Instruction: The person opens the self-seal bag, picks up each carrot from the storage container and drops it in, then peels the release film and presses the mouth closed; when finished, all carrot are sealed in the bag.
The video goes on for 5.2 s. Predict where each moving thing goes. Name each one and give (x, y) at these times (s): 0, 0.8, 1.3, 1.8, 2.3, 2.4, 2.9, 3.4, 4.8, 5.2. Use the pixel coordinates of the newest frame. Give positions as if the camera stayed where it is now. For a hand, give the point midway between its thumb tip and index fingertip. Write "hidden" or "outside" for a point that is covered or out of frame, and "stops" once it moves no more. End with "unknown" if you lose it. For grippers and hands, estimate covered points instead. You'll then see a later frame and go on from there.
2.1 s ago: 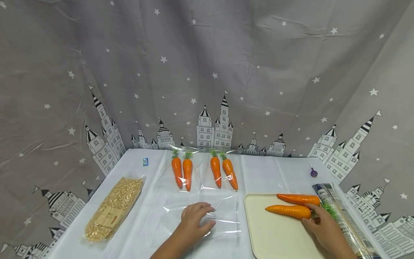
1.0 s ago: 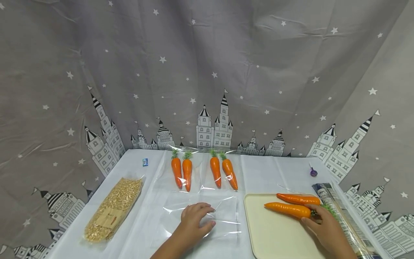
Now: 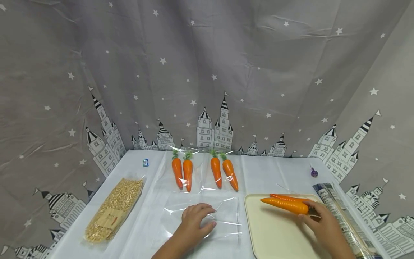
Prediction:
orange toy carrot: (287, 205) (284, 202) (273, 203) (260, 207) (251, 208) (249, 209) (239, 211) (230, 214) (210, 223) (207, 225)
right hand: (291, 208) (288, 204) (279, 204) (264, 207) (256, 207) (254, 207) (244, 209) (234, 213) (214, 221) (213, 225)

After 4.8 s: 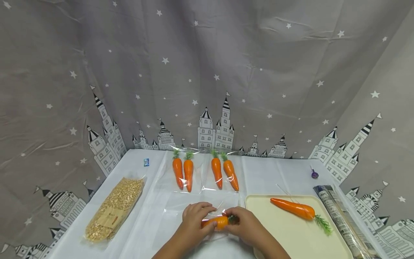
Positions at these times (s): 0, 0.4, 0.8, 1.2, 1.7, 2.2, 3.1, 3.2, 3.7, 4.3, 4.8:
orange toy carrot: (210, 224) (208, 226) (213, 232) stops
right hand: (214, 222) (214, 226) (213, 228) (215, 227) (222, 224) (250, 206) (301, 207) (302, 207) (301, 212) (297, 211) (297, 210)

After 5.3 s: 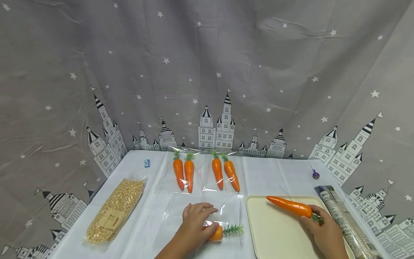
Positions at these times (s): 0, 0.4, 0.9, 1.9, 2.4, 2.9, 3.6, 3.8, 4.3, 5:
orange toy carrot: (292, 206) (287, 207) (274, 208) (249, 214) (238, 217) (230, 218) (221, 216) (218, 217) (213, 218) (209, 222)
right hand: (297, 210) (291, 209) (278, 210) (254, 214) (241, 216) (233, 217) (223, 212) (220, 213) (214, 215) (208, 222)

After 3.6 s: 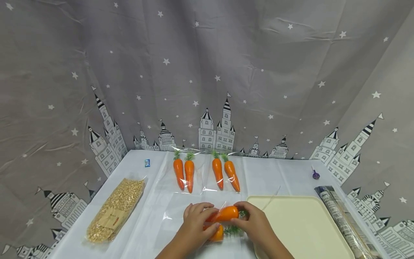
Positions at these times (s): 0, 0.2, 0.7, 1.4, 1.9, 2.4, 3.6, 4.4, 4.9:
orange toy carrot: (217, 235) (217, 235) (217, 235) (217, 235) (217, 235) (217, 235) (217, 235) (217, 235) (208, 233)
orange toy carrot: (221, 216) (219, 217) (213, 218) (209, 221) (209, 221) (208, 219) (208, 219) (208, 219) (205, 219)
left hand: (212, 218) (212, 218) (212, 217) (213, 218) (212, 218) (212, 217) (212, 215) (209, 197) (212, 199)
right hand: (223, 213) (220, 214) (214, 215) (208, 222) (211, 222) (237, 214) (236, 227) unknown

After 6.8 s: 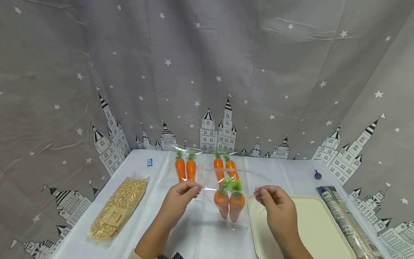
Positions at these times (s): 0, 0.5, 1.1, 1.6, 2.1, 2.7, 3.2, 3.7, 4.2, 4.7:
orange toy carrot: (236, 206) (232, 209) (224, 210) (225, 209) (226, 210) hidden hidden (213, 209) (221, 213) (219, 211)
orange toy carrot: (222, 204) (217, 208) (210, 210) (211, 210) (210, 210) (206, 209) (208, 213) stops
clear self-seal bag: (227, 199) (227, 200) (226, 200) (226, 199) (226, 199) (212, 215) (214, 214) (217, 211) (219, 205) (220, 204)
thin release film strip: (238, 171) (239, 173) (237, 171) (237, 167) (237, 164) stops
left hand: (193, 187) (192, 187) (195, 172) (195, 171) (195, 169) (198, 169) (197, 171) (200, 172) (200, 176) (202, 177)
right hand: (252, 189) (252, 186) (249, 186) (251, 181) (239, 180) (194, 174) (194, 170) (196, 170) (200, 173) (203, 174)

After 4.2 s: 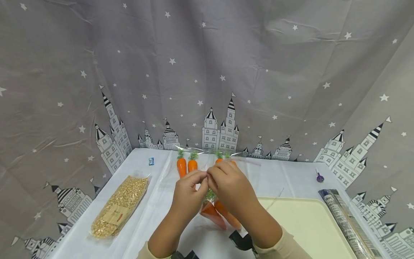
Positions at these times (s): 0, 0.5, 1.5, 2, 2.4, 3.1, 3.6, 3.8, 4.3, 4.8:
clear self-seal bag: (221, 206) (222, 205) (223, 202) (226, 201) stops
thin release film strip: (241, 160) (241, 162) (244, 165) (227, 169) (235, 164) (248, 164) (254, 161) (257, 160) (275, 159) (288, 157)
left hand: (203, 177) (204, 178) (206, 178) (202, 175) (198, 174) (194, 174) stops
right hand: (202, 173) (205, 174) (213, 172) (223, 166) (238, 159) (259, 150) (276, 146) (283, 145) (300, 143) (314, 143)

